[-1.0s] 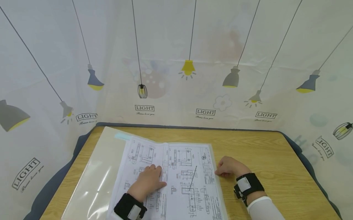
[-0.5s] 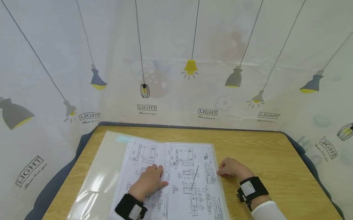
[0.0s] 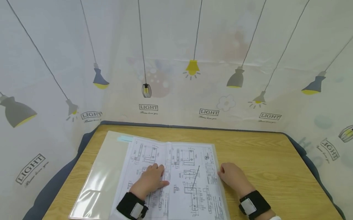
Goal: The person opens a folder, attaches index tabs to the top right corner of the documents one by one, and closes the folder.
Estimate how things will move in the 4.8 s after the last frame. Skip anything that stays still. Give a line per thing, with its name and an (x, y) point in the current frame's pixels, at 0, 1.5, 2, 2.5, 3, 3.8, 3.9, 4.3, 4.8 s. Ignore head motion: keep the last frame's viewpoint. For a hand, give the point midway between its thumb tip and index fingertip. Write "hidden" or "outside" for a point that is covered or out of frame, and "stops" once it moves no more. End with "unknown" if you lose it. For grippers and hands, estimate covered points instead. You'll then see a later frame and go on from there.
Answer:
left hand: (168, 176) (167, 176) (167, 177) (168, 176) (182, 193) (185, 196) stops

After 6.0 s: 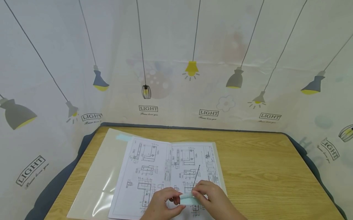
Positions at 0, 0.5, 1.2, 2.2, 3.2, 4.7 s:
light blue index tab pad: (190, 202) (191, 202) (191, 219) hidden hidden hidden
light blue index tab: (188, 196) (193, 186) (203, 179) (208, 177) (207, 178) (211, 171)
left hand: (185, 197) (185, 198) (188, 214) outside outside (172, 170)
right hand: (191, 190) (194, 183) (199, 176) (204, 171) (204, 172) (206, 166)

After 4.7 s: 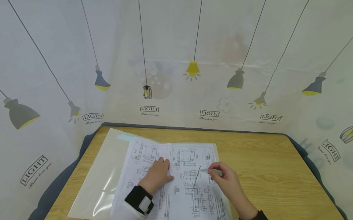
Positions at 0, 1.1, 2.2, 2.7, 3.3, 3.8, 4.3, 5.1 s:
light blue index tab: (211, 172) (215, 147) (214, 147) (212, 147) (211, 147) (211, 148) (212, 148) (214, 148)
right hand: (207, 166) (215, 143) (212, 145) (212, 145) (212, 146) (214, 145) (214, 147) (218, 150)

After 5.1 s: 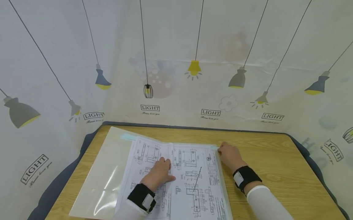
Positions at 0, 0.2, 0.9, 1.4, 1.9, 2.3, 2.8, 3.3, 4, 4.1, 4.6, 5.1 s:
left hand: (174, 171) (174, 171) (199, 161) (210, 155) (214, 155) (216, 155) (217, 155) (214, 155) (205, 156) (202, 157) (182, 162) (170, 171)

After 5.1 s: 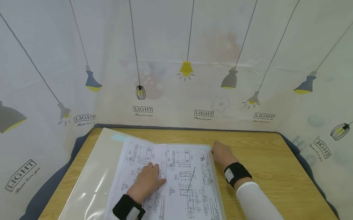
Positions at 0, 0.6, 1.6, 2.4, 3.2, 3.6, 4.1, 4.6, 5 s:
left hand: (164, 173) (164, 173) (164, 173) (164, 173) (164, 173) (163, 172) (151, 169) (96, 171) (91, 176)
right hand: (213, 151) (211, 149) (212, 150) (216, 151) (217, 177) stops

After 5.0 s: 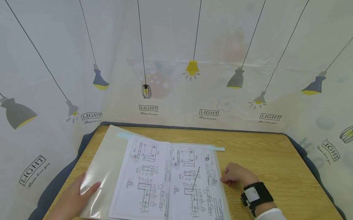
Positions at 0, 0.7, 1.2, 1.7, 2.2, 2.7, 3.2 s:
cream document folder: (161, 181) (172, 180) (188, 176) (195, 177) (195, 181) stops
left hand: (97, 173) (135, 162) (179, 179) (180, 180) stops
right hand: (222, 178) (222, 178) (222, 177) (226, 176) (228, 173) (224, 174) (222, 175)

